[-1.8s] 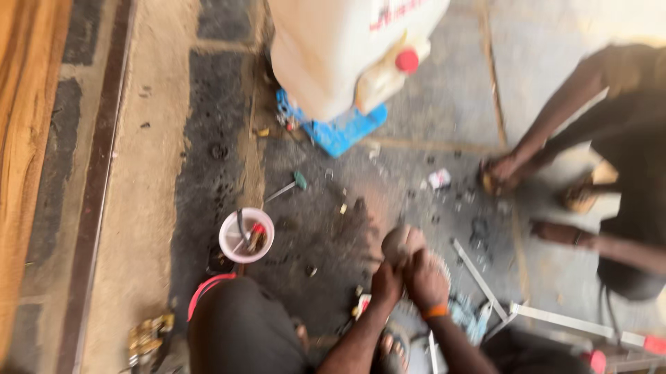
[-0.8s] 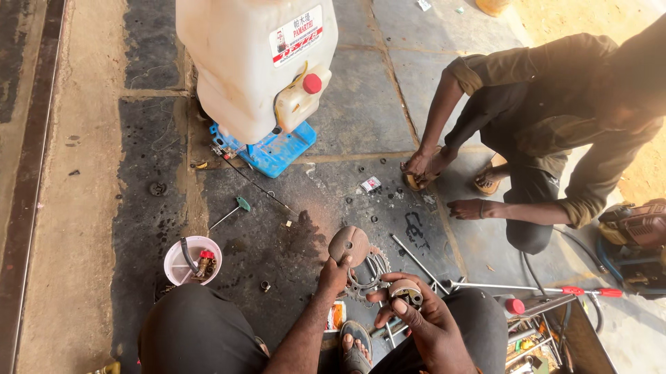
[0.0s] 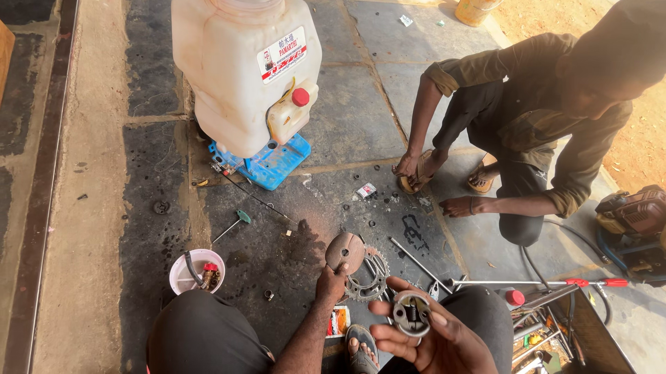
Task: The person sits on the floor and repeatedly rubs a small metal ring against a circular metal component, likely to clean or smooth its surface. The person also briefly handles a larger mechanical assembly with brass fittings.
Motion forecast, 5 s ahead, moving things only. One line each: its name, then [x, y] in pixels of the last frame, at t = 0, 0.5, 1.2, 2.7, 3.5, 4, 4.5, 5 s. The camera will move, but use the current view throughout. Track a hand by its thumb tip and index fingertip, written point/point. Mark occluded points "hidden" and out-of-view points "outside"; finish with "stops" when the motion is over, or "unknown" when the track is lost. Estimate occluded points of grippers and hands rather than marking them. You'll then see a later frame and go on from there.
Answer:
small metal ring: [412, 314] [402, 305] [391, 307] [383, 291] [356, 243] [356, 238] hidden hidden
left hand: [346, 266]/[335, 269] [346, 265]/[336, 268] [348, 266]/[339, 270] [345, 262]/[336, 262] [341, 251]/[341, 256] [345, 254]/[349, 261] [343, 263]/[343, 263] [348, 260]/[346, 261]
right hand: [438, 310]/[396, 281] [410, 318]/[405, 277] [412, 321]/[388, 275] [374, 291]/[374, 277] [350, 243]/[359, 237] [352, 240]/[362, 232] [343, 245]/[350, 238] [351, 240]/[362, 231]

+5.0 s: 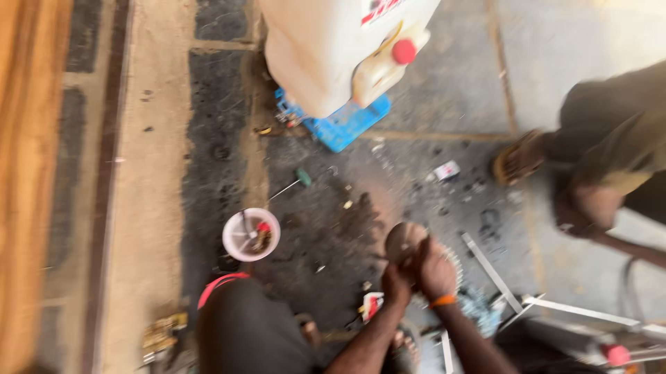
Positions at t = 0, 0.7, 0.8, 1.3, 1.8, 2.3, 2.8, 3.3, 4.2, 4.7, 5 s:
round brown abrasive disc: [405, 242] [399, 248] [402, 242] [401, 244] [408, 240] [403, 242] [404, 243] [405, 238] [409, 258] [409, 256] [400, 253]
left hand: [407, 260]/[404, 258] [407, 270]/[406, 270] [410, 258]/[407, 261] [406, 258]/[403, 255] [410, 255]/[406, 255] [409, 260]/[405, 259] [410, 258]/[406, 257] [411, 254]/[406, 258] [415, 266]/[397, 253] [413, 274]/[389, 260] [406, 270]/[384, 260]
right hand: [417, 244]/[432, 235] [413, 240]/[425, 234] [413, 246]/[426, 236] [408, 248]/[423, 239] [413, 255]/[427, 245] [410, 252]/[425, 240] [416, 253]/[426, 245] [414, 242]/[425, 233] [464, 269]/[456, 271] [449, 278]/[444, 280] [448, 269]/[447, 254]

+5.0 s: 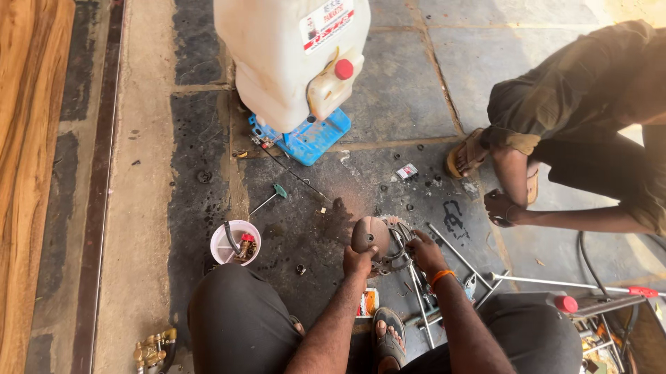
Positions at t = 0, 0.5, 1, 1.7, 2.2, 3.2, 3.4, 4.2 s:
round brown abrasive disc: [369, 237] [363, 236] [365, 235] [370, 236] [365, 218] [364, 219] [359, 213] [368, 229]
left hand: [376, 250]/[357, 247] [368, 245]/[354, 242] [375, 246]/[373, 251] [374, 242]/[368, 248] [373, 232]/[375, 246] [367, 219]/[369, 234] [370, 228]/[371, 240] [375, 240]/[373, 255]
right hand: [412, 243]/[411, 232] [392, 241]/[392, 234] [376, 239]/[380, 229] [375, 235]/[384, 232] [365, 226]/[371, 210] [374, 237]/[385, 212] [373, 215]/[377, 206] [375, 239]/[383, 229]

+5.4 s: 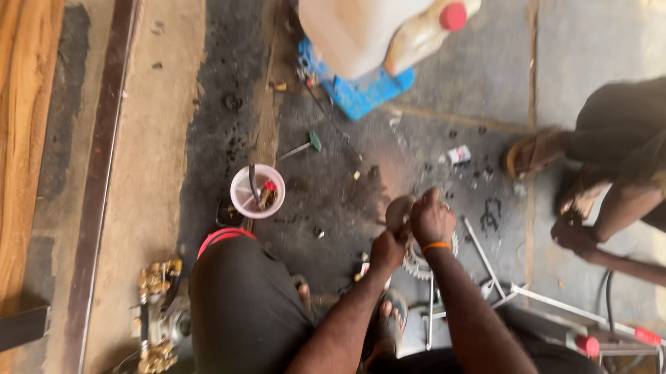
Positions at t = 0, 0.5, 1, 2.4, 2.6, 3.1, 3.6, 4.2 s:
round brown abrasive disc: [403, 215] [408, 247] [402, 223] [401, 245] [401, 222] [404, 227] stops
small metal ring: hidden hidden hidden hidden hidden hidden [472, 333] outside
right hand: [419, 215]/[430, 213] [412, 232]/[431, 218] [417, 222]/[432, 213] [420, 220]/[432, 215] [420, 222]/[434, 217] [425, 246]/[427, 245] [469, 336]/[458, 302] outside

